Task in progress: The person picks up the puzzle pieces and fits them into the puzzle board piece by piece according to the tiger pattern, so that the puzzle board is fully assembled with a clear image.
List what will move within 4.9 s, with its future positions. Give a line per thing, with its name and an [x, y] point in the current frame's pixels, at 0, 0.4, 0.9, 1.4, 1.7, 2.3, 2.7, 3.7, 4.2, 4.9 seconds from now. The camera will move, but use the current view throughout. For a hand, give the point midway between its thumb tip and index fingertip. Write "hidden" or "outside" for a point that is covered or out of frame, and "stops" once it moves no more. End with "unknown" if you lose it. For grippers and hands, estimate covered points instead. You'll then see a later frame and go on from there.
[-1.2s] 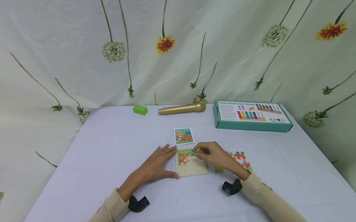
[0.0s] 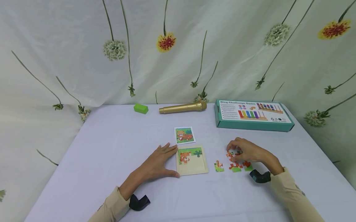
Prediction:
orange tiger-cheek puzzle piece: [231, 155] [232, 154] [224, 147] [210, 149] [200, 155] [192, 159] stops
right hand: [222, 155] [222, 155] [215, 148] [200, 146] [190, 149] [184, 154] [182, 154] [181, 155] [182, 156] [194, 145]

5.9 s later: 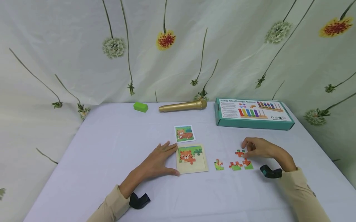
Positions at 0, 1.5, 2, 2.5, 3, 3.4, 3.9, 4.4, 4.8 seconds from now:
orange and teal puzzle piece: [240, 154] [239, 154] [238, 151] [238, 150] [238, 149] [235, 144] [215, 144] [200, 153] [198, 156]
right hand: [235, 153] [231, 153] [232, 150] [231, 148] [233, 148] [229, 143] [211, 142] [195, 150] [193, 153]

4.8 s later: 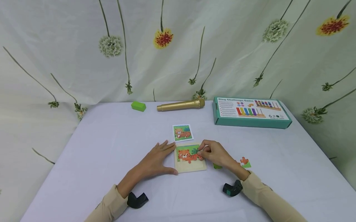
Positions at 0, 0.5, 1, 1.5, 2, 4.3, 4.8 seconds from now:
green corner puzzle piece with tiger chest: [217, 166] [217, 166] [217, 166] [217, 166] [217, 166] [207, 151] [207, 149]
right hand: [191, 152] [190, 152] [191, 153] [190, 154] [206, 153] [199, 149] [198, 147]

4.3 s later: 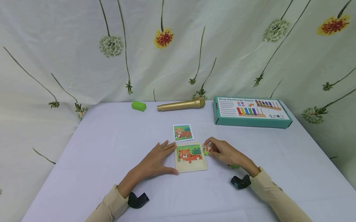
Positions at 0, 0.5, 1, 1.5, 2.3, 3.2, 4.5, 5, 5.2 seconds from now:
green corner puzzle piece with tiger chest: [207, 150] [207, 149] [210, 146] [206, 146] [202, 147] [193, 153] [183, 163] stops
right hand: [199, 149] [198, 147] [200, 142] [197, 141] [194, 143] [185, 150] [174, 161] stops

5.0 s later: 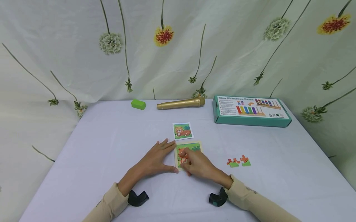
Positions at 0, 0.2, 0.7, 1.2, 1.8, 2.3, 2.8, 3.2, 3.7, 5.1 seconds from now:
orange and green tiger-belly puzzle piece: [233, 163] [233, 163] [233, 163] [233, 163] [233, 163] [233, 163] [233, 162] [233, 162] [229, 160] [216, 155]
right hand: [173, 161] [173, 162] [173, 163] [175, 162] [179, 155] [206, 150] [222, 161] [223, 163] [220, 161] [207, 153]

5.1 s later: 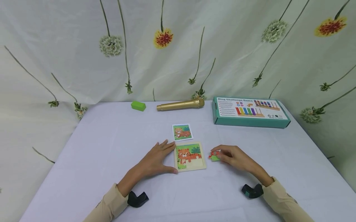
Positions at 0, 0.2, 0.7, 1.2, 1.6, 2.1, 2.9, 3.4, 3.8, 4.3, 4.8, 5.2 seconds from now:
orange and green tiger-belly puzzle piece: [215, 156] [212, 155] [203, 156] [195, 160] [191, 162] stops
right hand: [207, 154] [204, 153] [197, 153] [189, 158] [185, 161] [185, 161] [184, 162] [185, 163] [185, 163] [185, 163] [199, 155] [224, 149]

